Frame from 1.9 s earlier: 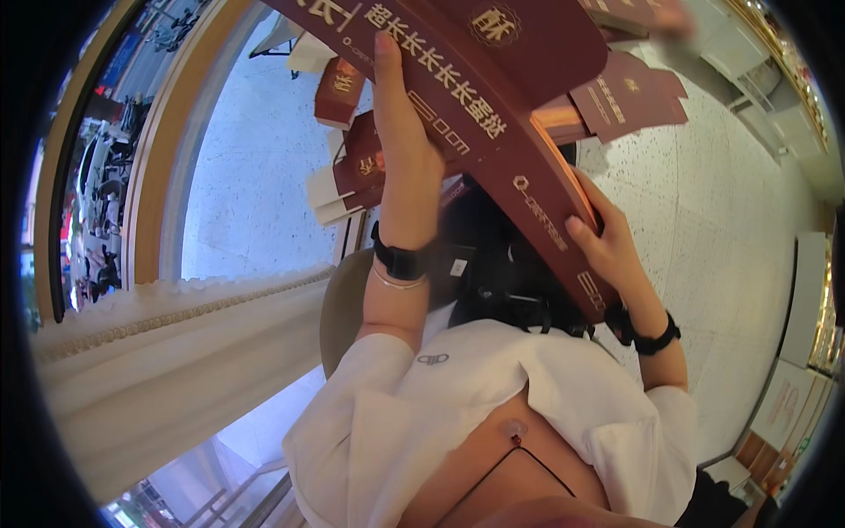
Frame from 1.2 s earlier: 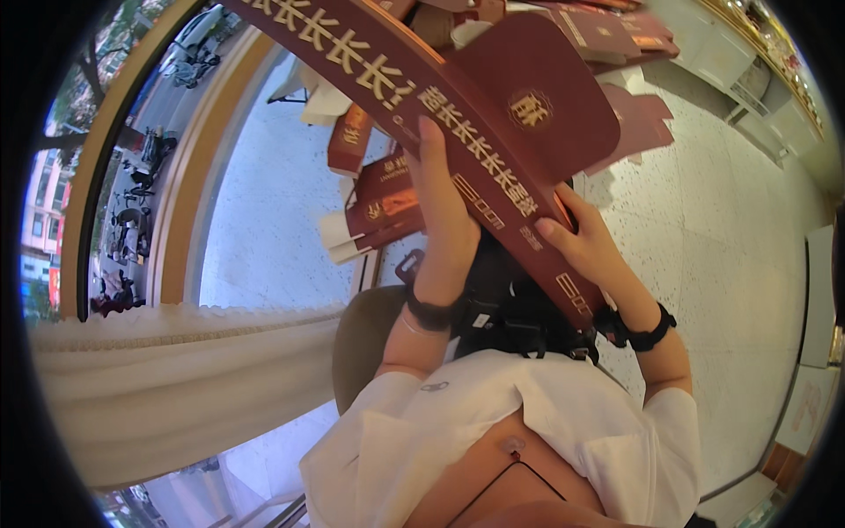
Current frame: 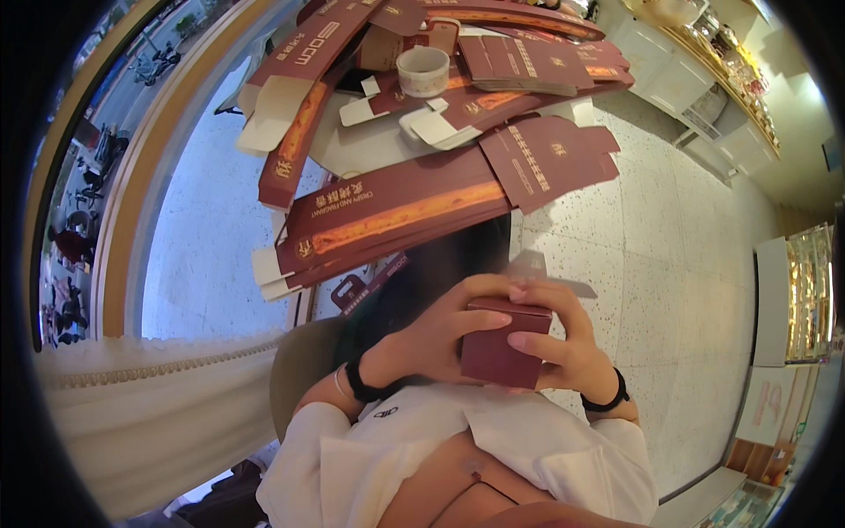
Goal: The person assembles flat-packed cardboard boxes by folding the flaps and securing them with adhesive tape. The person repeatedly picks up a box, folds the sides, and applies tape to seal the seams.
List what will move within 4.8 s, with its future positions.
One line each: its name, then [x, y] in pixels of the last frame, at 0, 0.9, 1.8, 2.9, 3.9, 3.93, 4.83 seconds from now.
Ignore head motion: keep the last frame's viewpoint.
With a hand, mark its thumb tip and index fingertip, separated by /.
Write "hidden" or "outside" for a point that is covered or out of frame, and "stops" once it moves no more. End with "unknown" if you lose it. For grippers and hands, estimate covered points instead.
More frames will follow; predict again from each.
long maroon cardboard box: [506, 343] [375, 264] [372, 330] stops
roll of clear tape: [424, 71] [411, 69] [361, 286] [348, 283] [351, 282] [350, 280] [346, 201]
left hand: [505, 385]/[512, 320] [283, 265]/[308, 222] [362, 329]/[316, 263] [380, 314]/[346, 249] [374, 306]/[335, 251] [370, 303]/[331, 248] [355, 200]/[317, 176]
right hand: [500, 388]/[507, 332] [429, 81]/[430, 71] [390, 276]/[386, 251] [397, 272]/[377, 254] [425, 287]/[392, 287] [423, 288]/[391, 285] [441, 206]/[442, 202]

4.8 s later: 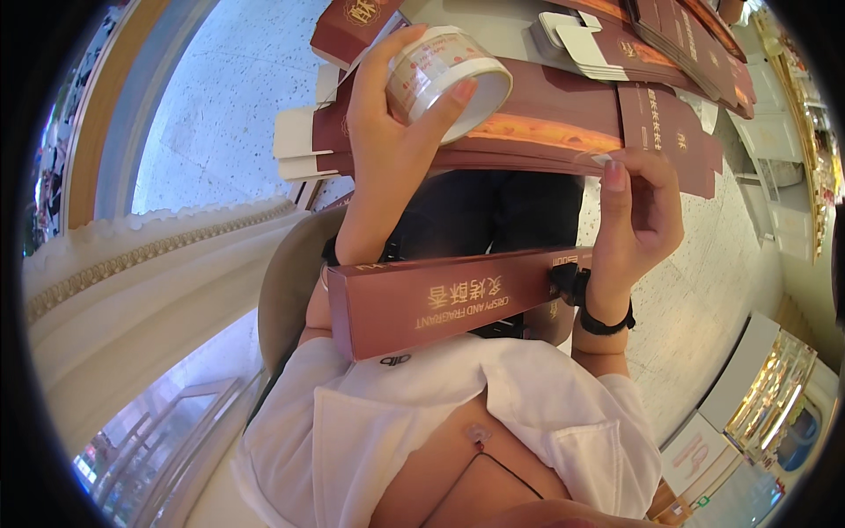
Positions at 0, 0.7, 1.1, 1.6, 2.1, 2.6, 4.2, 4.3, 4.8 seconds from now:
long maroon cardboard box: [456, 296] [456, 296] [456, 296] [417, 307] [673, 249] [672, 352] [657, 358] [657, 357] [649, 351]
roll of clear tape: [446, 83] [464, 20] stops
small strip of clear tape: [601, 160] [591, 143] [591, 140] [628, 134] [783, 335] [739, 375] hidden hidden [726, 365]
left hand: [470, 89]/[418, 35] [379, 159]/[353, 111] [431, 85]/[395, 25] [393, 316]/[410, 228] [640, 318]/[652, 131] [619, 334]/[677, 320] [632, 364]/[693, 363] [630, 363]/[691, 359] [610, 346]/[678, 337]
right hand: [598, 161]/[604, 158] [598, 140]/[595, 140] [598, 136]/[595, 137] [634, 136]/[623, 130] [786, 336]/[783, 320] [756, 370]/[743, 368] [720, 377]/[734, 384] [721, 375]/[733, 383] [740, 363]/[727, 366]

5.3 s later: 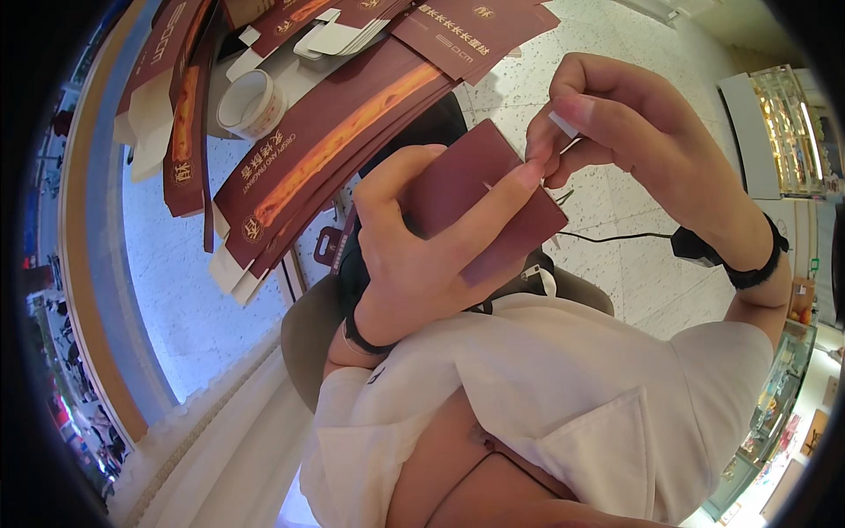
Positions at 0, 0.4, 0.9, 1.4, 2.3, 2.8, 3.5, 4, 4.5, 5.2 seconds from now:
long maroon cardboard box: [486, 198] [471, 209] [486, 204] [487, 209] [462, 212] [449, 214] [417, 231] [458, 207] [435, 228] [418, 185]
small strip of clear tape: [562, 124] [554, 140] [558, 131] [570, 149] [548, 152] [525, 166] hidden hidden hidden hidden
left hand: [511, 223]/[532, 175] [496, 230]/[487, 166] [505, 220]/[507, 159] [509, 224]/[510, 170] [497, 240]/[478, 190] [485, 244]/[478, 205] [436, 242]/[434, 194] [343, 270]/[331, 228] [286, 275]/[291, 260] [266, 336]/[225, 274]
right hand: [567, 95]/[574, 133] [568, 114]/[565, 149] [582, 100]/[514, 89] [573, 134]/[583, 153] [561, 120]/[559, 159] [539, 141]/[539, 176] [448, 196]/[472, 188] [582, 169]/[569, 150] [573, 215]/[559, 162] [601, 128]/[590, 77]

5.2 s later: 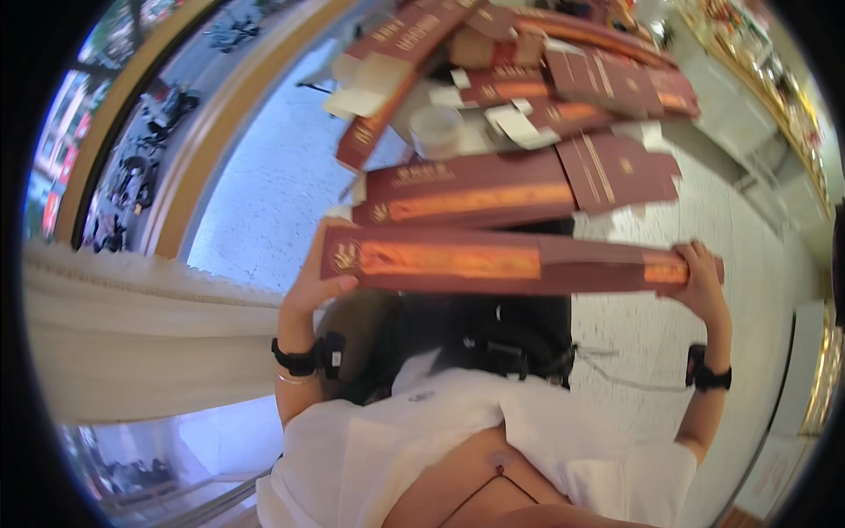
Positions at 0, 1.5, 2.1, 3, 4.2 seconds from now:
long maroon cardboard box: [515, 264] outside outside stops
long maroon cardboard box: [508, 187] [508, 187] [508, 187] [519, 188] [469, 224]
left hand: [352, 278]/[349, 221] [313, 33]/[317, 24] [326, 62]/[326, 43] [459, 225]/[452, 169] [492, 342]/[479, 287]
right hand: [665, 297]/[676, 251] outside [589, 73]/[579, 65] [595, 226]/[584, 176] [588, 270]/[556, 241]

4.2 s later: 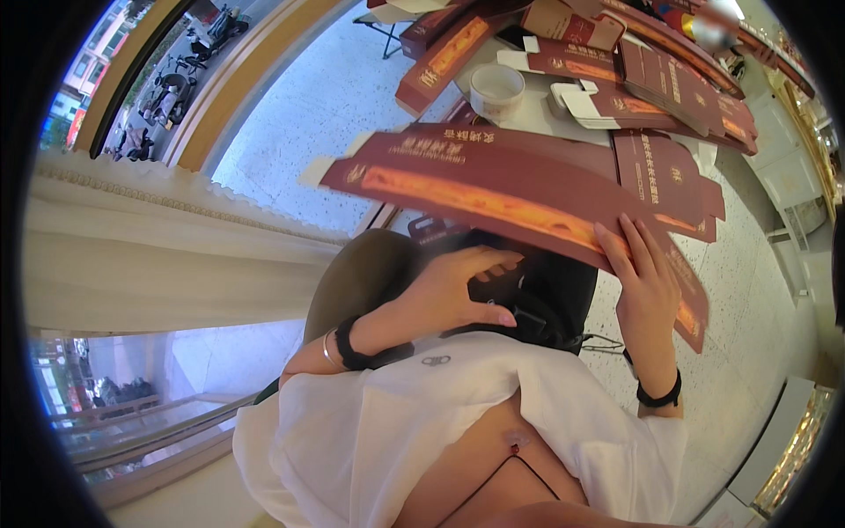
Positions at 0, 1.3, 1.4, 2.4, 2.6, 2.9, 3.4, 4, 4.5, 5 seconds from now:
long maroon cardboard box: [515, 191] [577, 154] [583, 157] [837, 291] [832, 291] [819, 315] [806, 311] [792, 325] [793, 330] [798, 301]
left hand: [511, 316]/[509, 257] [552, 144]/[541, 119] [561, 140]/[557, 128] [762, 336]/[802, 174] [771, 335]/[810, 191] [764, 360]/[826, 217] [764, 367]/[817, 226] [731, 363]/[787, 248] [720, 359]/[775, 259] [735, 326]/[762, 257]
right hand: [620, 270]/[598, 231] [602, 221]/[604, 162] [618, 204]/[610, 159] unknown

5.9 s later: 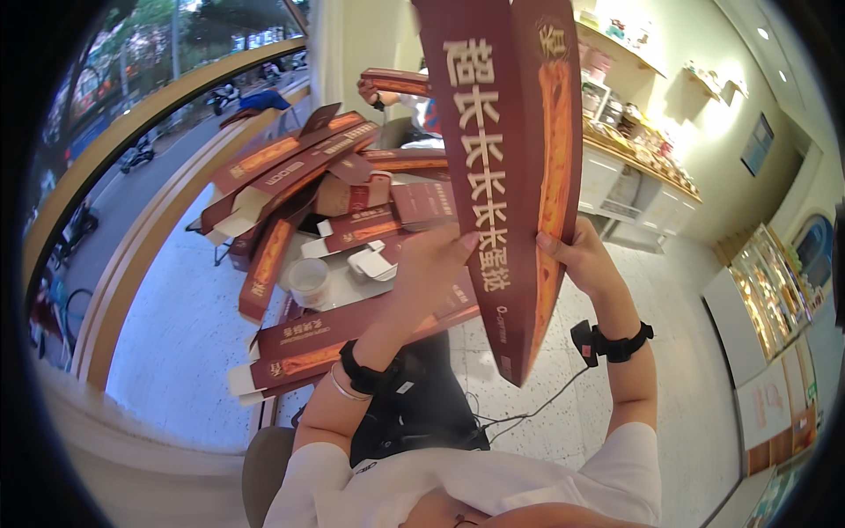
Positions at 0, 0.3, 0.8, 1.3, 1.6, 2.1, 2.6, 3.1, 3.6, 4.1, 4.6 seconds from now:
long maroon cardboard box: [512, 198] [363, 260] [397, 409] [392, 408] [447, 395] [477, 359] [455, 320] [463, 347] [492, 370] [498, 343] [510, 348]
left hand: [470, 233]/[470, 226] [284, 224]/[290, 219] [235, 409]/[215, 387] [387, 396]/[372, 392] [408, 401]/[405, 395] [461, 354]/[445, 359] [444, 344]/[441, 327] [498, 319]/[495, 300] [463, 369]/[462, 361] [469, 365]/[453, 357] [450, 385]/[437, 374]
right hand: [537, 235]/[524, 227] [461, 302]/[457, 284] [483, 383]/[481, 378] [465, 362]/[471, 366] [490, 416]/[470, 400] [507, 361]/[497, 357] [597, 346]/[593, 299] [517, 337]/[518, 317] [628, 325]/[618, 301] [550, 344]/[546, 317] [534, 352]/[536, 324]

